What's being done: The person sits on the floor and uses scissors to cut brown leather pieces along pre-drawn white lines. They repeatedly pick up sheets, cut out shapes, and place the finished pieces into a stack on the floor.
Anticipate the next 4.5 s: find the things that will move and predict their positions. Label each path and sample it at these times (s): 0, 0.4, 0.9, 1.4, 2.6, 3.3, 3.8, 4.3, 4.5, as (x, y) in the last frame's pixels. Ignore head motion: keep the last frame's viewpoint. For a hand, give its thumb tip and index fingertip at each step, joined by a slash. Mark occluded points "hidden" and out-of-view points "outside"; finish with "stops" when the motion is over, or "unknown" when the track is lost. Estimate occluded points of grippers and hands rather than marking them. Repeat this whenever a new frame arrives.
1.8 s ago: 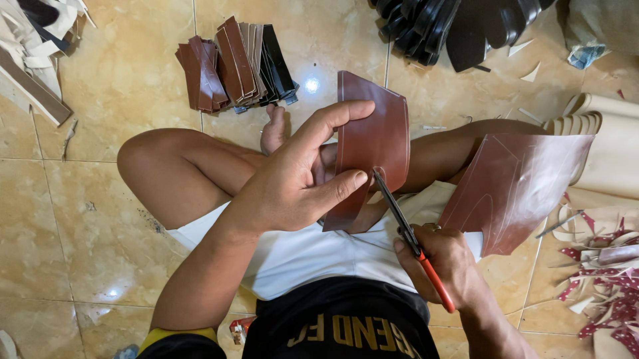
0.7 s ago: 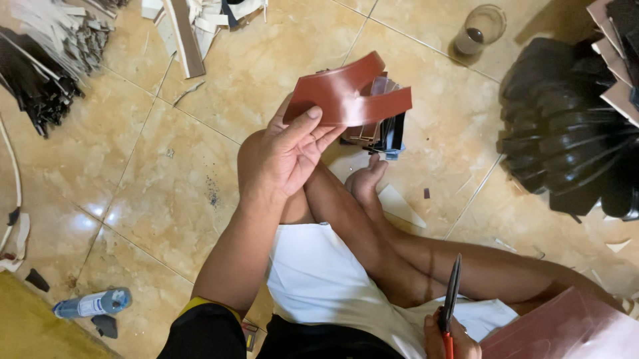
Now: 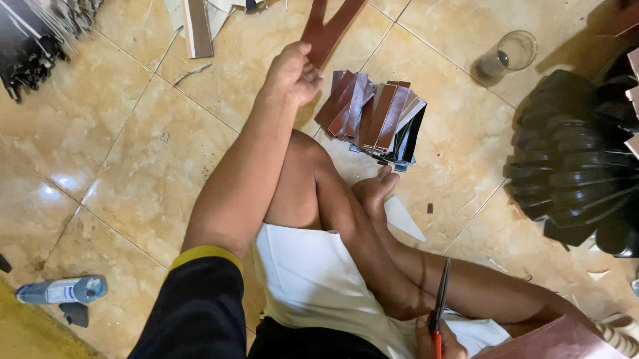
red-handled scissors: (436, 319) (460, 348) outside outside outside outside outside outside outside
V-shaped brown leather piece: (324, 35) (330, 61) stops
marked brown leather sheet: (554, 342) (554, 342) (517, 349) (543, 357) (494, 322) (493, 323) (500, 333) (501, 334) (501, 345)
left hand: (310, 41)/(312, 49) (387, 117)/(393, 107) outside/(496, 320) outside (516, 351)/(519, 327) (513, 350)/(513, 326) outside/(514, 338) outside/(508, 345) outside/(509, 354)
right hand: (421, 324)/(431, 319) (435, 332)/(443, 329) outside outside outside outside outside outside outside

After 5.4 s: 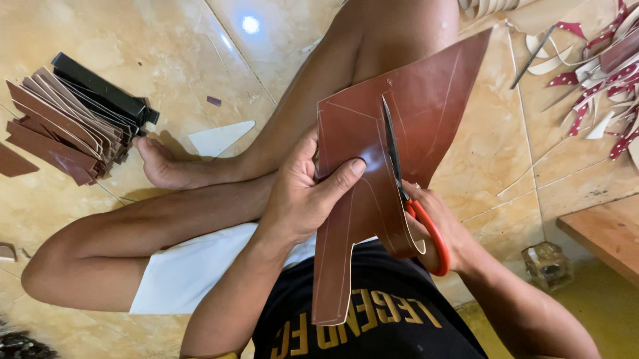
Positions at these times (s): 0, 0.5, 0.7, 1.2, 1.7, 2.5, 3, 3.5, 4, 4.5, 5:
red-handled scissors: (404, 197) (403, 199) (414, 197) (422, 191) (428, 194) (324, 199) (338, 207) (333, 190) (318, 184) (317, 167) (313, 162)
marked brown leather sheet: (389, 140) (380, 142) (375, 174) (386, 169) (384, 122) stops
forked brown leather piece: hidden hidden hidden hidden (29, 86) (172, 128) (172, 160) (185, 178) (213, 181) (218, 196) (240, 213)
left hand: (357, 163)/(354, 122) (348, 153)/(357, 130) (348, 175)/(359, 155) (345, 186)/(358, 166) (119, 155)/(68, 112) (240, 190)/(207, 147) (213, 191)/(201, 157) (221, 205)/(193, 150) (226, 202)/(170, 141) (236, 211)/(177, 152) (257, 230)/(210, 161)
right hand: (393, 218)/(393, 208) (393, 215)/(392, 223) (403, 219)/(395, 213) (411, 208)/(415, 210) (405, 204)/(404, 212) (306, 215)/(312, 206) (319, 222)/(329, 215) (327, 213)/(326, 209) (306, 230)/(299, 200) (298, 199)/(300, 185) (286, 190)/(289, 157)

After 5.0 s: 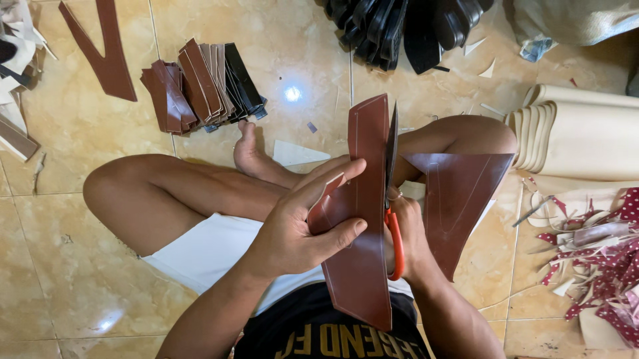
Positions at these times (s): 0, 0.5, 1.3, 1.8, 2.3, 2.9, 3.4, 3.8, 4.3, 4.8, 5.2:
red-handled scissors: (387, 204) (387, 210) (400, 194) (365, 214) (367, 213) (368, 226) (373, 215) (369, 223) (375, 201) (370, 190) (373, 188)
forked brown leather piece: (357, 209) (351, 218) (333, 156) (329, 80) (331, 84) (330, 115) (342, 80) (328, 102) (341, 118) (333, 136) (345, 142)
left hand: (361, 228)/(359, 164) (354, 235)/(356, 175) (343, 165)/(310, 114) (345, 169)/(327, 99) (347, 175)/(331, 105) (330, 155)/(317, 81) (350, 178)/(329, 101) (328, 159)/(313, 91) (349, 178)/(330, 109) (329, 154)/(319, 111) (306, 150)/(316, 132)
right hand: (358, 215)/(365, 193) (369, 217)/(367, 221) (360, 204)/(356, 197) (341, 227)/(354, 205) (344, 232)/(354, 215) (350, 229)/(361, 243) (346, 222)/(359, 212) (350, 233)/(362, 237) (349, 217)/(350, 205) (346, 223)/(348, 212) (346, 221)/(347, 220)

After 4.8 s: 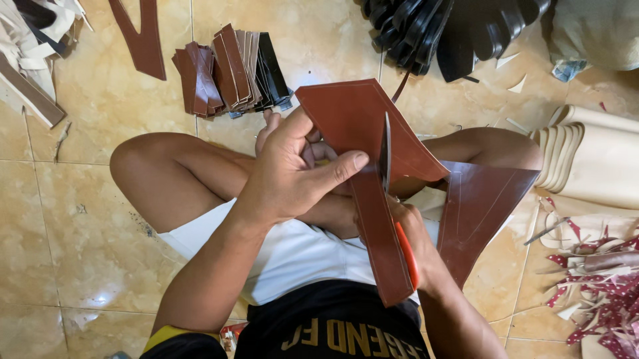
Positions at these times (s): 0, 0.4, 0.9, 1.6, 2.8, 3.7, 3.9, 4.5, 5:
red-handled scissors: (388, 197) (392, 195) (383, 255) (406, 260) (397, 180) (387, 190) (387, 235) (432, 188) (380, 227)
forked brown leather piece: (364, 140) (374, 147) (357, 222) (386, 207) (389, 230) (378, 235) (344, 204) (379, 171) (319, 129)
left hand: (358, 157)/(354, 114) (336, 151)/(345, 135) (328, 213)/(354, 139) (360, 212)/(364, 142) (382, 198)/(372, 142) (369, 200)/(356, 130) (333, 165)/(294, 86) (372, 214)/(362, 164) (311, 137)/(301, 113)
right hand: (362, 227)/(365, 217) (364, 225)/(363, 224) (391, 281)/(387, 281) (388, 287)/(372, 267) (361, 217)/(362, 184) (377, 220)/(372, 206) (381, 234)/(365, 239) (390, 189)/(384, 179) (363, 236)/(371, 234)

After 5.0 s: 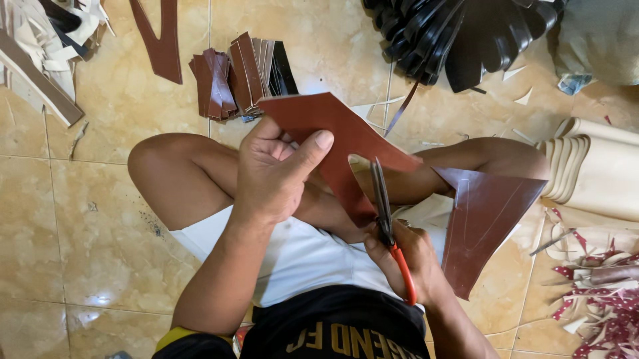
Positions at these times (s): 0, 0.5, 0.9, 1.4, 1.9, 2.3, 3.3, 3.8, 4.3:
red-handled scissors: (386, 231) (385, 228) (387, 232) (393, 232) (399, 237) (399, 239) (399, 244) (392, 238) hidden
forked brown leather piece: (334, 130) (347, 121) (348, 123) (340, 124) (364, 129) (365, 124) (31, 55) (137, 46) (165, 53)
left hand: (327, 137)/(318, 113) (351, 143)/(295, 79) (354, 148)/(302, 83) (346, 154)/(290, 97) (359, 166)/(355, 130) (361, 168)/(360, 135) (29, 31)/(41, 25) (143, 60)/(147, 73) (440, 236)/(432, 201)
right hand: (370, 240)/(378, 238) (367, 236)/(375, 241) (369, 237)/(376, 247) (373, 238)/(379, 251) (381, 244)/(396, 253) (384, 245)/(403, 261) (383, 250)/(390, 254) (380, 243)/(389, 242) unknown

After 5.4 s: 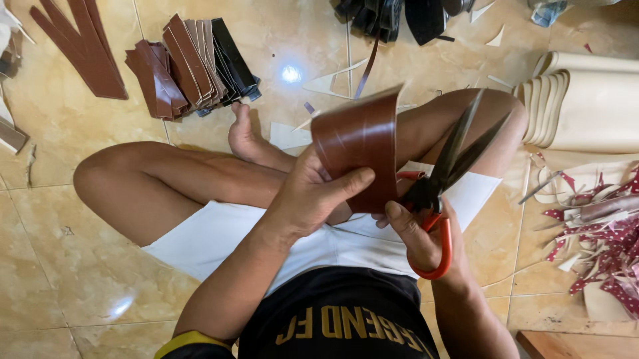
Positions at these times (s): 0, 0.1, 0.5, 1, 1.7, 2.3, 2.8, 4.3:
red-handled scissors: (427, 191) (423, 201) (505, 175) (441, 163) (399, 179) (446, 156) (440, 162) (367, 220)
marked brown leather sheet: (361, 148) (341, 111) (376, 192) (237, 182) (238, 80) (305, 228) (337, 111) (344, 114)
left hand: (371, 176)/(376, 149) (363, 171)/(365, 140) (331, 235)/(359, 205) (296, 167)/(298, 137) (222, 95)/(179, 71) (285, 241)/(289, 247) (347, 191)/(328, 148) (328, 158)/(306, 78)
right hand: (394, 209)/(392, 187) (392, 213)/(387, 195) (464, 191)/(446, 177) (422, 169)/(401, 169) (377, 186)/(379, 190) (436, 182)/(412, 150) (383, 172)/(398, 157) (351, 228)/(359, 236)

